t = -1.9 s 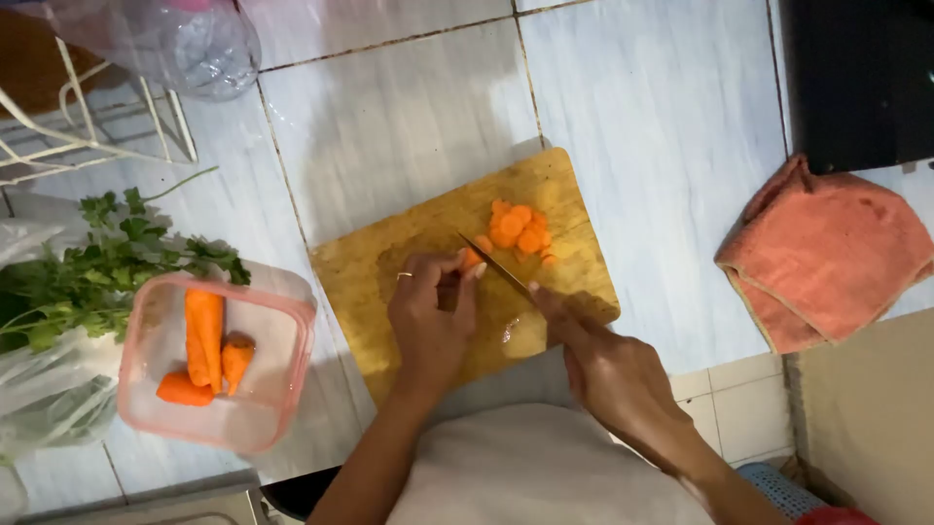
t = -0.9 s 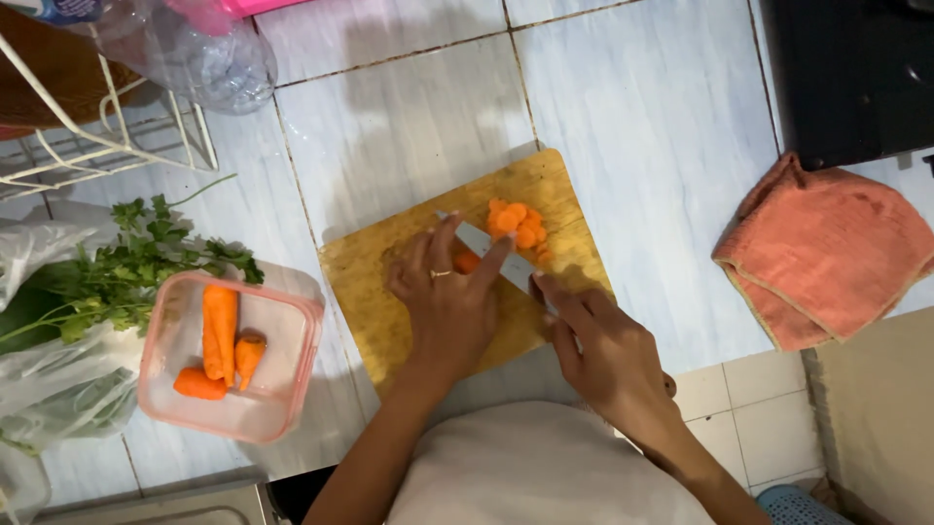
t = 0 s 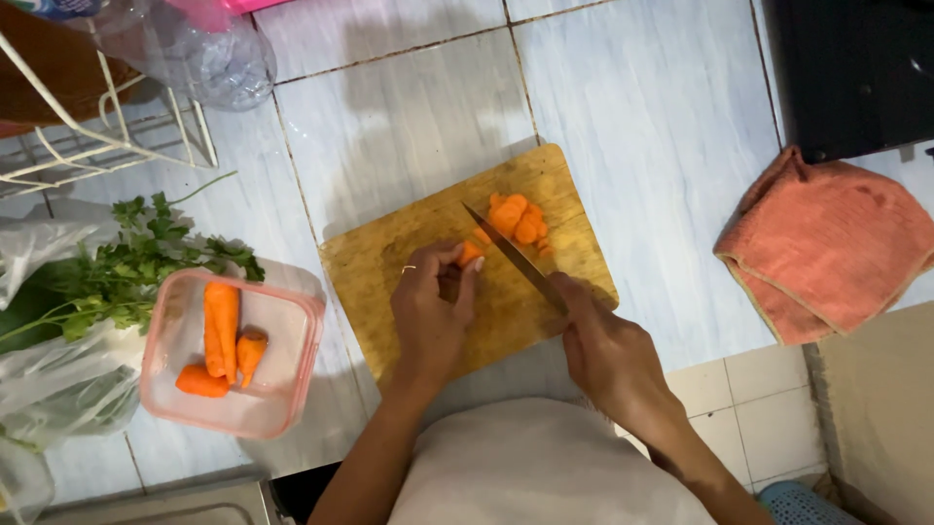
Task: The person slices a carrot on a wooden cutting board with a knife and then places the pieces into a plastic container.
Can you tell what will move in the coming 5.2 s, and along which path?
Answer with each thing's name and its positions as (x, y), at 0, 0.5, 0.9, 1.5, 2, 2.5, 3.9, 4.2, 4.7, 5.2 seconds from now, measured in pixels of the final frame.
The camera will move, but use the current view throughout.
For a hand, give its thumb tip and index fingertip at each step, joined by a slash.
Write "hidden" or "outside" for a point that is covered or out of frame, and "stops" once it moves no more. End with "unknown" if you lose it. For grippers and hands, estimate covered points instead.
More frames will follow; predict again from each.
kitchen knife: (537, 280) (523, 290) (518, 290) (472, 239) (525, 281) (525, 294) (522, 280) (514, 286) (483, 257) (475, 248)
short carrot piece: (468, 254) (462, 251) (455, 245) stops
left hand: (478, 260)/(459, 254) (470, 259)/(454, 244) (464, 251)/(449, 243) (459, 250)/(448, 242) stops
right hand: (575, 326)/(557, 274) (557, 333)/(534, 272) (558, 345)/(528, 277) (516, 298)/(482, 232) (576, 332)/(539, 272) (560, 342)/(538, 276) (550, 330)/(533, 263) (553, 338)/(525, 273) (519, 315)/(495, 250) (515, 300)/(487, 240)

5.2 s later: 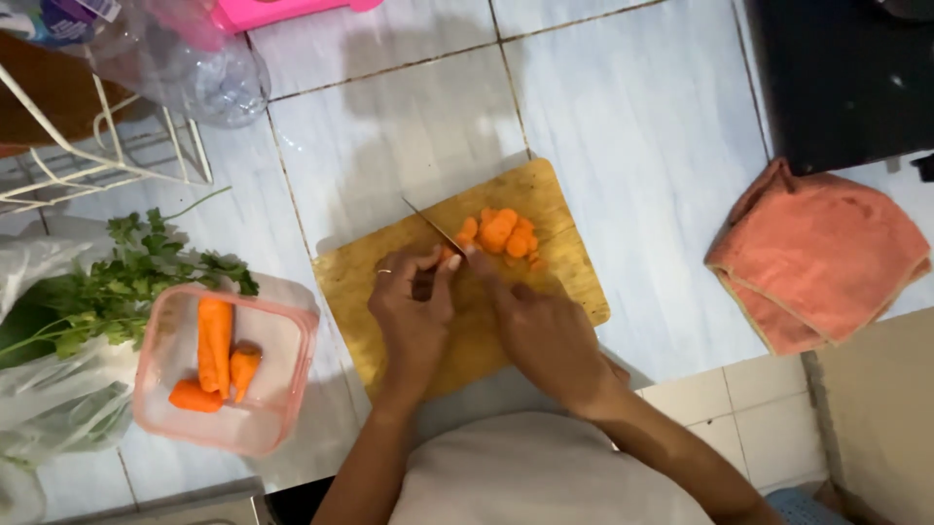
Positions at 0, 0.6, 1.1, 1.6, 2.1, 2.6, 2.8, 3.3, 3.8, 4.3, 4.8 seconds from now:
kitchen knife: (470, 260) (524, 284) (510, 295) (486, 272) (459, 246) (507, 297) (509, 297) (482, 271) (449, 246) (519, 288) (504, 290)
right hand: (511, 311)/(481, 252) (564, 333)/(535, 271) (547, 342)/(519, 281) (528, 335)/(493, 266) (505, 308)/(468, 239) (556, 354)/(516, 280) (559, 358)/(521, 286) (519, 323)/(487, 260) (505, 305)/(465, 242) (555, 335)/(526, 265) (543, 334)/(513, 276)

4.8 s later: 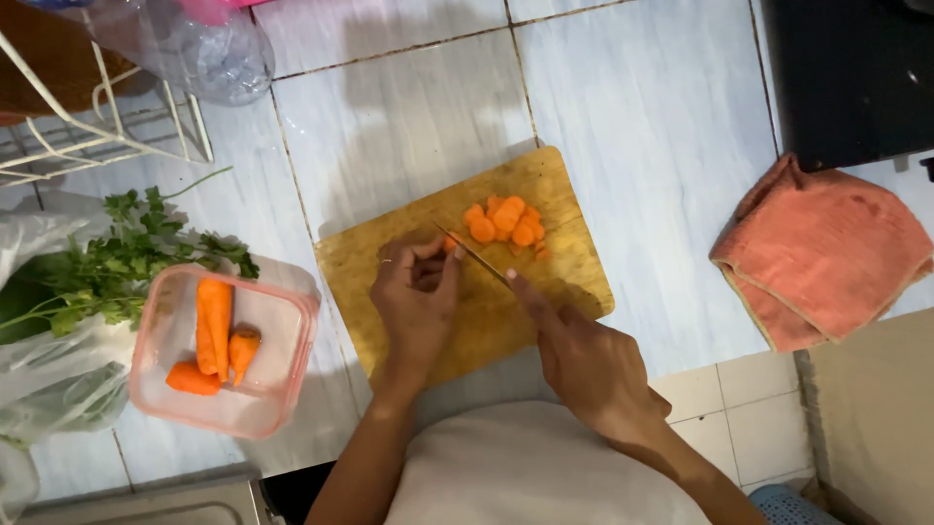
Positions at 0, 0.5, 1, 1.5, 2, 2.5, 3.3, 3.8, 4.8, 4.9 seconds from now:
kitchen knife: (511, 287) (503, 281) (461, 238) (493, 275) (467, 247) (502, 272) (520, 284) (521, 243) (494, 275) (492, 272)
right hand: (548, 333)/(520, 273) (547, 333)/(513, 267) (513, 305)/(476, 234) (518, 323)/(502, 258) (507, 316)/(489, 281) (528, 320)/(509, 259) (543, 311)/(545, 307) (539, 278)/(542, 276) (513, 313)/(524, 305) (516, 310)/(523, 303)

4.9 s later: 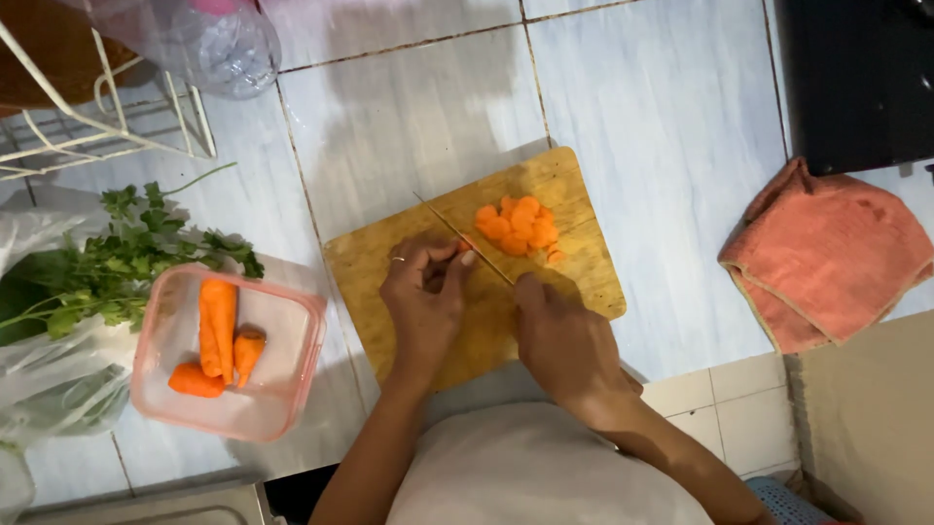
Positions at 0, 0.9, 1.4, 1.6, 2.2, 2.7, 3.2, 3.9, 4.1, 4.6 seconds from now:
kitchen knife: (501, 273) (503, 281) (522, 296) (518, 293) (501, 257) (499, 272) (497, 254) (465, 240) (455, 236) (518, 275)
right hand: (524, 311)/(532, 304) (525, 310)/(526, 295) (551, 331)/(553, 324) (545, 328)/(547, 325) (525, 294)/(528, 284) (512, 309)/(528, 300) (515, 294)/(527, 281) (501, 282)/(500, 263) (492, 279)/(490, 262) (540, 300)/(546, 299)

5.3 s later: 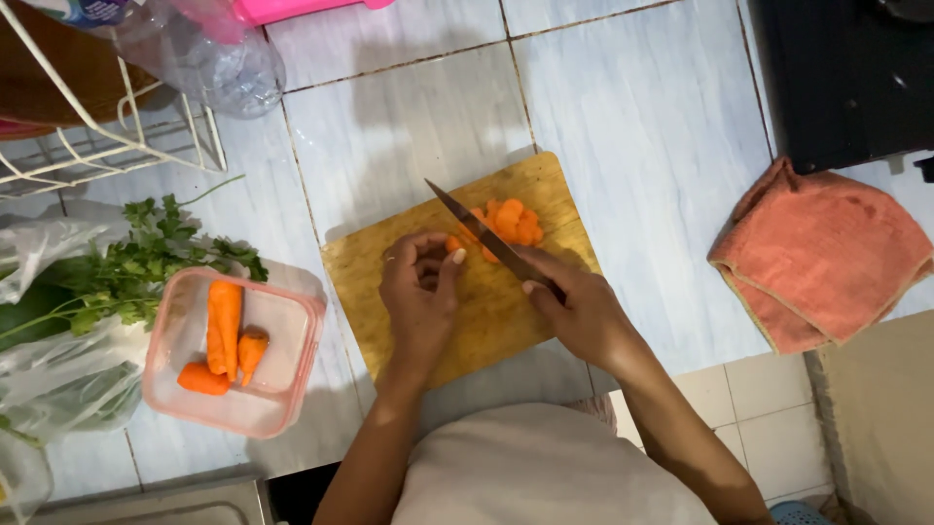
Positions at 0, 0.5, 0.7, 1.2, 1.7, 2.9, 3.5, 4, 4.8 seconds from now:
kitchen knife: (511, 260) (523, 246) (518, 281) (515, 281) (509, 275) (496, 270) (486, 270) stops
left hand: (462, 251)/(444, 240) (467, 257)/(439, 233) (469, 267)/(431, 236) (464, 273)/(450, 250) (464, 258)/(449, 246) (465, 262)/(451, 258) stops
right hand: (528, 287)/(513, 244) (542, 285)/(541, 254) (544, 303)/(549, 297) (538, 306)/(536, 297) (530, 304)/(529, 292) (522, 308)/(521, 291) (511, 303)/(513, 292) (517, 302)/(512, 282) (507, 301)/(511, 292)

